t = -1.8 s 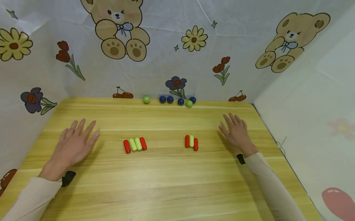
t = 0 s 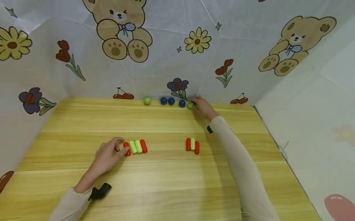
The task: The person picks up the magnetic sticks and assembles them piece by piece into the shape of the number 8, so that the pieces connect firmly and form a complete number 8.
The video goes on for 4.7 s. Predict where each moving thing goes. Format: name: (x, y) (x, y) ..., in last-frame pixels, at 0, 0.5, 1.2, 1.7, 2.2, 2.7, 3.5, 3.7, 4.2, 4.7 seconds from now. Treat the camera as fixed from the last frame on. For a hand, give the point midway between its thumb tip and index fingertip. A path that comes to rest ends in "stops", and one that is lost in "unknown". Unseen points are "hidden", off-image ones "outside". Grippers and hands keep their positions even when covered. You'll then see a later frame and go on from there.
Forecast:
red magnetic stick: (127, 149) (127, 148) (124, 147) (121, 144) (137, 137) (151, 132) (169, 129) (169, 129) stops
green magnetic ball: (190, 106) (189, 106) (190, 114) (191, 120) (192, 124) (192, 125) (186, 127) (184, 128) (181, 129) (181, 130)
left hand: (128, 144) (129, 145) (127, 147) (124, 144) (140, 137) (154, 133) (171, 129) stops
right hand: (193, 104) (190, 105) (191, 113) (192, 120) (193, 123) (192, 126) (184, 128) (183, 129) (180, 130) (180, 131)

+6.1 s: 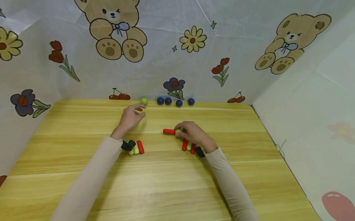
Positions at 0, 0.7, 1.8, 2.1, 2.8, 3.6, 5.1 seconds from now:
green magnetic ball: (144, 101) (145, 101) (143, 105) (142, 106) (149, 119) (156, 131) (156, 132)
left hand: (147, 110) (145, 101) (146, 103) (146, 105) (154, 119) (159, 132) (159, 132)

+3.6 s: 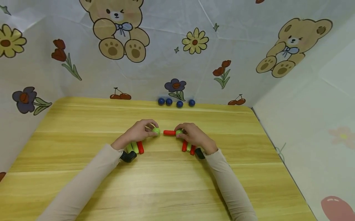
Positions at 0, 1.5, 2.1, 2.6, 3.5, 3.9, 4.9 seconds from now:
red magnetic stick: (140, 147) (140, 147) (140, 147) (140, 147) (143, 143) (148, 142) (155, 143)
left hand: (159, 132) (159, 133) (147, 141) (144, 149) (147, 145) (152, 144) (159, 144)

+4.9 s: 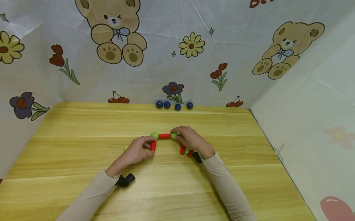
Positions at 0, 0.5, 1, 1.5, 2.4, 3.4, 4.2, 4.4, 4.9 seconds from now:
blue magnetic ball: (190, 106) (190, 106) (190, 106) (190, 106) (190, 106) (189, 110) (185, 114) (182, 119) (170, 134)
left hand: (158, 147) (159, 144) (156, 135) stops
right hand: (175, 136) (174, 136) (175, 134) (175, 134) (192, 109) (190, 109) (186, 116) (182, 121) (171, 135)

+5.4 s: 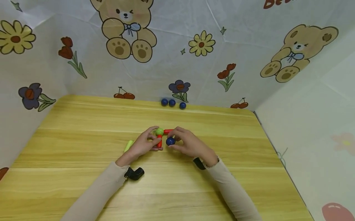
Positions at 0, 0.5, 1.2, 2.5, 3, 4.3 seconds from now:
blue magnetic ball: (170, 141) (162, 150) stops
red magnetic stick: (188, 146) (188, 146) (188, 146) (188, 146) (185, 146) (172, 148)
left hand: (162, 133) (162, 133) (161, 134) (161, 134) (164, 140) (165, 141)
right hand: (171, 144) (161, 152) (160, 153) (185, 149) (183, 148) (172, 149)

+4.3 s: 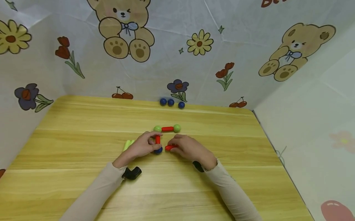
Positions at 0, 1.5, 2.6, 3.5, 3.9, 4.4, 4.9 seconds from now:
blue magnetic ball: (181, 105) (181, 105) (181, 105) (185, 112) (186, 117) (185, 136) (181, 142)
left hand: (164, 141) (166, 150) stops
right hand: (171, 149) (171, 149) (184, 107) (184, 112) (185, 119) (184, 138) (180, 145)

